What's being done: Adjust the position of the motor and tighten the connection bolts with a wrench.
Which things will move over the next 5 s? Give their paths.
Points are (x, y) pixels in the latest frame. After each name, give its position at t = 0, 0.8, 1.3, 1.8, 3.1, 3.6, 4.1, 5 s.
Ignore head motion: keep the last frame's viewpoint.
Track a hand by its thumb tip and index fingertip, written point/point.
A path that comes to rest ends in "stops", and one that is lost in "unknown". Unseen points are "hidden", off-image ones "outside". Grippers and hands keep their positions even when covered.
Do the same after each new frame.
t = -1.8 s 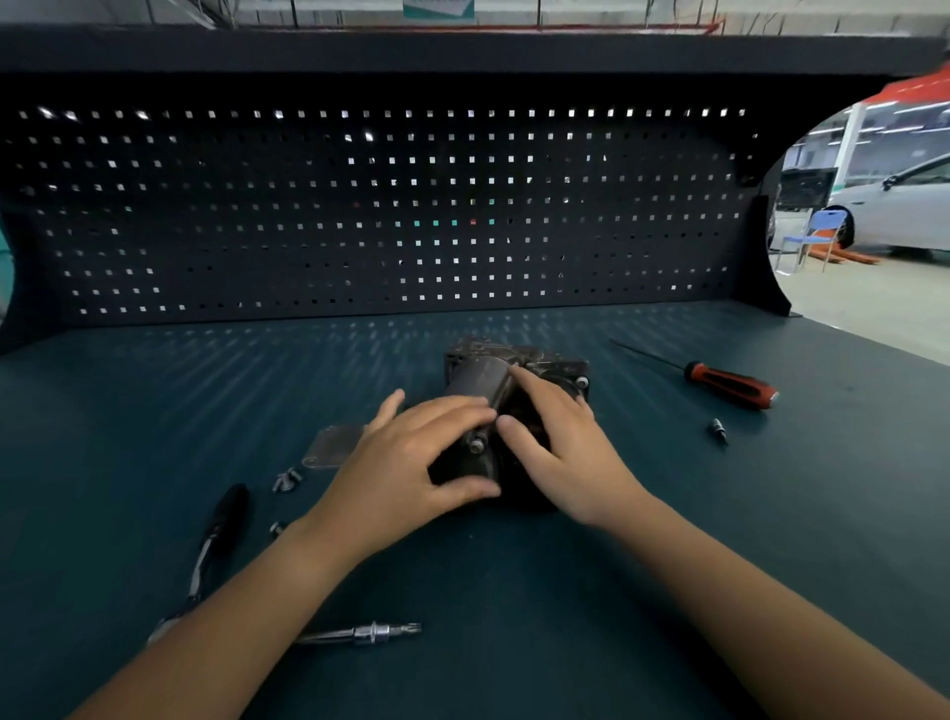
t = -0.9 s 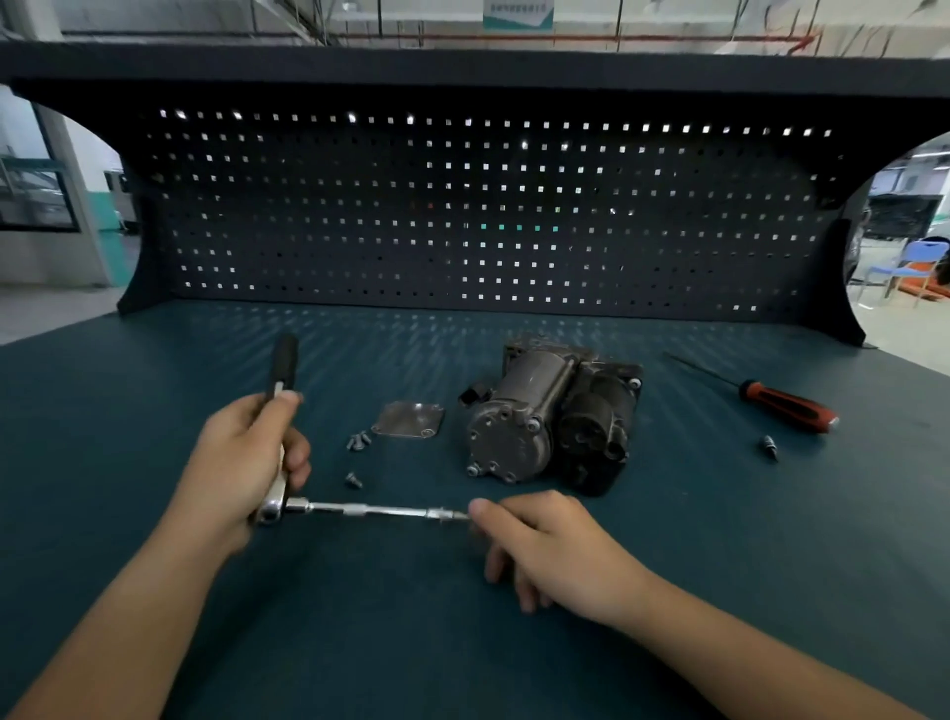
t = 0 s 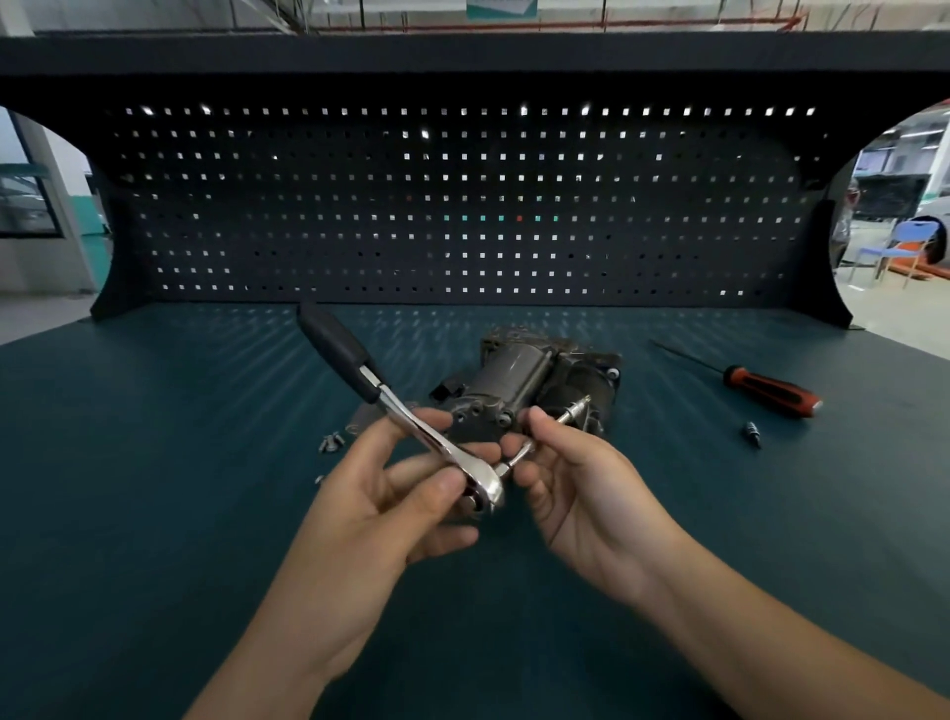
ratchet wrench with black handle and extension bar: (416, 426) (345, 605) (359, 600) (452, 565) (494, 642) (360, 516) (366, 496) (494, 625)
left hand: (461, 483)/(455, 415) (255, 439)/(266, 518) (219, 433)/(251, 525) (534, 576)/(541, 493) (475, 536)/(473, 434) (429, 519)/(461, 507) (482, 486)/(504, 480) (473, 520)/(477, 430)
right hand: (520, 409)/(512, 428) (444, 476)/(431, 510) (449, 466)/(427, 498) (467, 444)/(452, 479) (473, 430)/(449, 467) (473, 429)/(447, 467) (477, 411)/(458, 455) (466, 416)/(476, 478)

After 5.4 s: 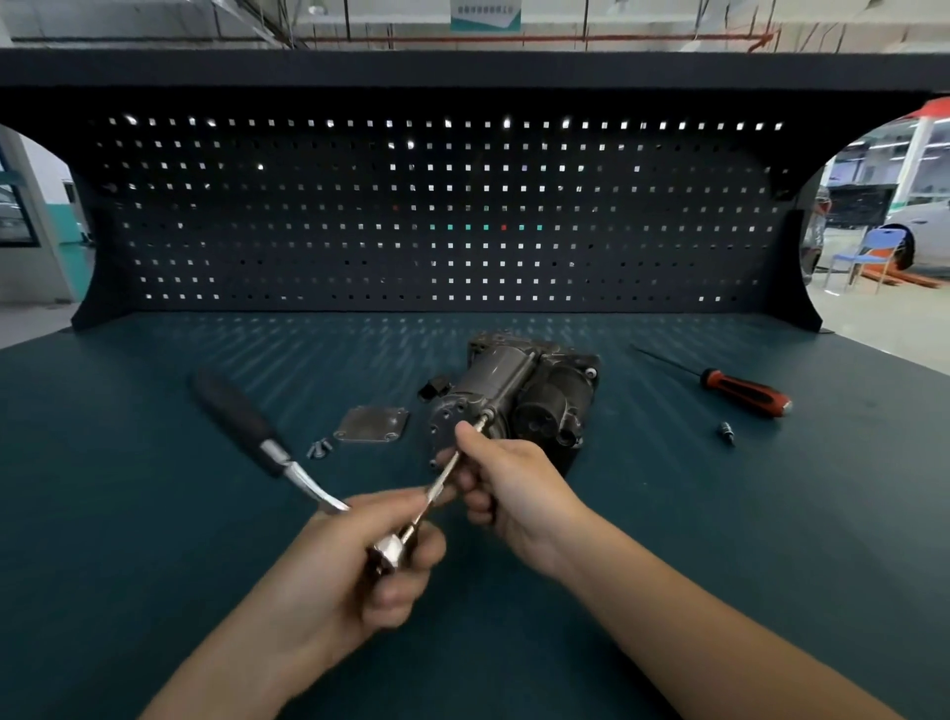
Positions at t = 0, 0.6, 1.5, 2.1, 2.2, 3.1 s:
ratchet wrench with black handle and extension bar: (316, 493) (316, 473) (391, 525) (384, 526) (306, 502) (479, 621)
left hand: (453, 511)/(475, 506) (439, 509)/(466, 495) (471, 508)/(482, 477) (491, 526)/(485, 468) (449, 510)/(464, 488) (456, 522)/(448, 418)
right hand: (448, 423)/(437, 462) (459, 420)/(450, 453) (453, 425)/(462, 471) (452, 424)/(445, 455) (453, 420)/(441, 451) (456, 418)/(464, 473)

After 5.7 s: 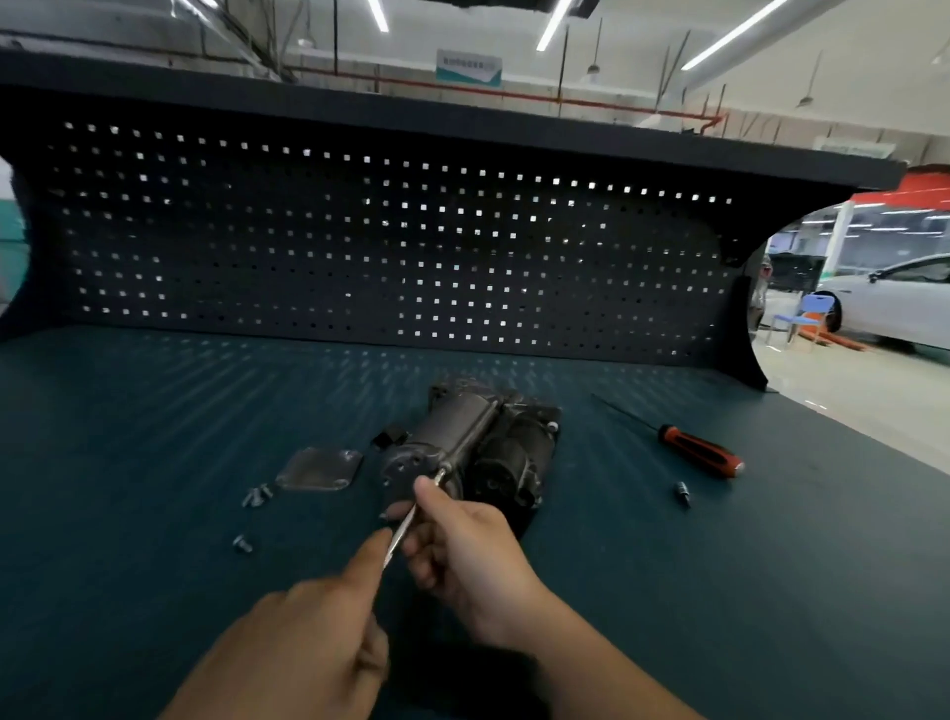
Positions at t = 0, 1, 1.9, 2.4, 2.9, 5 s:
ratchet wrench with black handle and extension bar: (395, 631) (272, 558) (230, 555) (380, 674) (280, 591) (280, 585)
left hand: (392, 615)/(410, 501) (396, 572)/(424, 543) (389, 597)/(407, 569) (384, 593)/(459, 501) (381, 596)/(403, 531) (403, 603)/(428, 548)
right hand: (411, 478)/(382, 518) (405, 474)/(395, 503) (405, 476)/(395, 506) (414, 478)/(388, 506) (408, 478)/(396, 502) (417, 474)/(389, 516)

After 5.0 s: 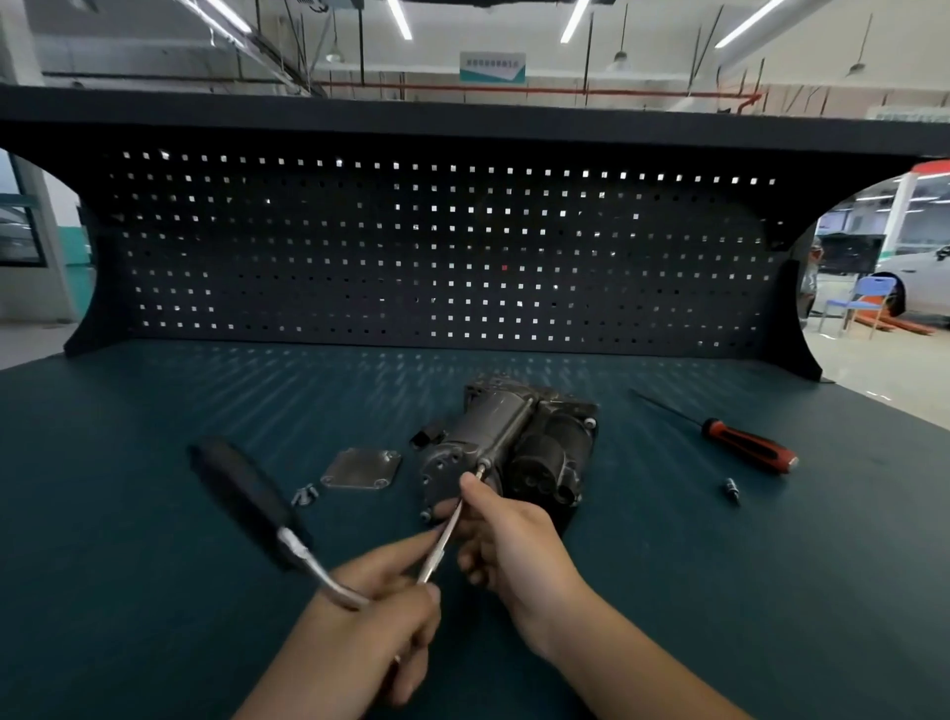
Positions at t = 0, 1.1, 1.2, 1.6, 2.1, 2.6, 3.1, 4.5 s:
ratchet wrench with black handle and extension bar: (328, 582) (435, 702) (434, 688) (301, 566) (328, 562) (439, 709) (335, 575) (292, 598)
left hand: (447, 600)/(469, 547) (379, 660)/(410, 545) (447, 584)/(454, 484) (421, 590)/(461, 563) (443, 624)/(468, 560) (401, 683)/(443, 528) (417, 589)/(458, 552) (417, 562)/(470, 550)
right hand: (455, 474)/(430, 515) (455, 476)/(449, 515) (451, 477)/(438, 516) (457, 477)/(435, 510) (455, 476)/(445, 504) (456, 473)/(460, 526) (458, 474)/(434, 509) (454, 471)/(446, 496)

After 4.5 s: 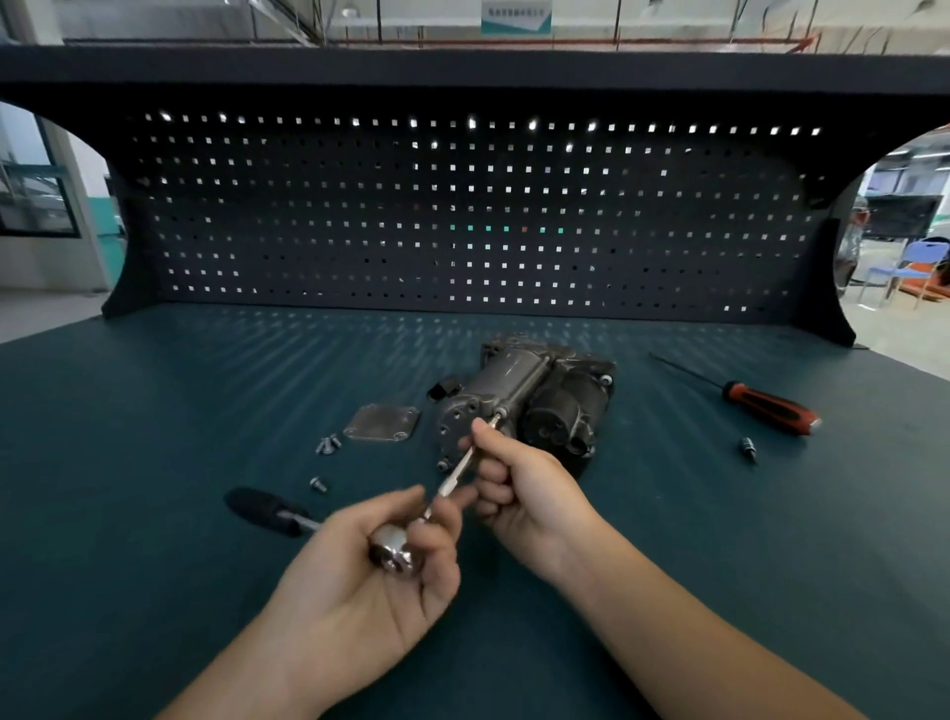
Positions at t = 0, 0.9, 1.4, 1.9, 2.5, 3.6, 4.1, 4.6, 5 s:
ratchet wrench with black handle and extension bar: (318, 527) (321, 516) (422, 570) (323, 479) (319, 511) (387, 515) (346, 496) (304, 503) (307, 536)
left hand: (432, 496)/(483, 489) (473, 517)/(497, 486) (436, 510)/(458, 444) (412, 506)/(467, 456) (449, 504)/(479, 474) (409, 501)/(458, 476) (420, 514)/(478, 446) (428, 511)/(461, 471) (396, 534)/(447, 487)
right hand: (469, 420)/(461, 443) (469, 421)/(453, 454) (473, 423)/(447, 443) (477, 425)/(447, 442) (476, 419)/(452, 438) (462, 429)/(442, 446) (472, 428)/(431, 454) (468, 430)/(431, 457) (473, 440)/(444, 454)

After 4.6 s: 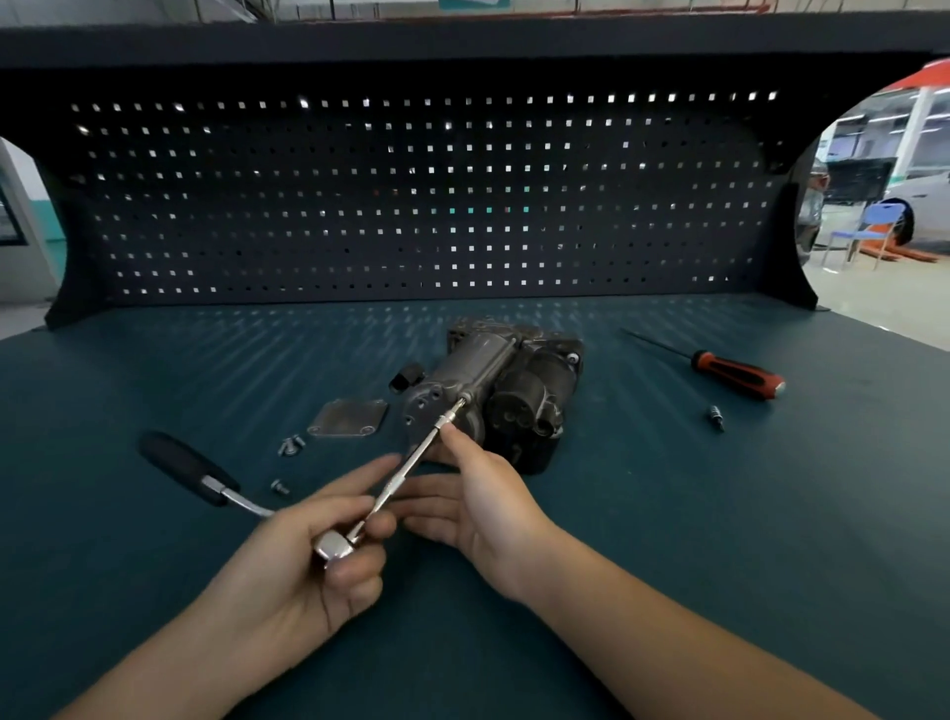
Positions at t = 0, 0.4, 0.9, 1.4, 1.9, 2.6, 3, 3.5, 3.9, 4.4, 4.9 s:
ratchet wrench with black handle and extension bar: (255, 509) (260, 544) (264, 498) (298, 519) (322, 556) (308, 533) (298, 536) (297, 537) (294, 547) stops
left hand: (386, 507)/(421, 462) (359, 532)/(408, 480) (329, 508)/(360, 481) (332, 511)/(366, 491) (350, 506)/(337, 529) (344, 494)/(366, 537) (343, 496)/(371, 531) (360, 494)/(378, 538) (360, 506)/(362, 564) (361, 519)/(376, 554) (360, 519)/(360, 571)
right hand: (431, 419)/(395, 450) (438, 429)/(408, 445) (388, 499)/(383, 501) (380, 510)/(372, 505) (425, 478)/(417, 473) (365, 529)/(337, 509) (373, 512)/(369, 515) (366, 524)/(363, 522) (361, 529)/(359, 534) (361, 529)/(369, 526) (362, 527)/(370, 520)

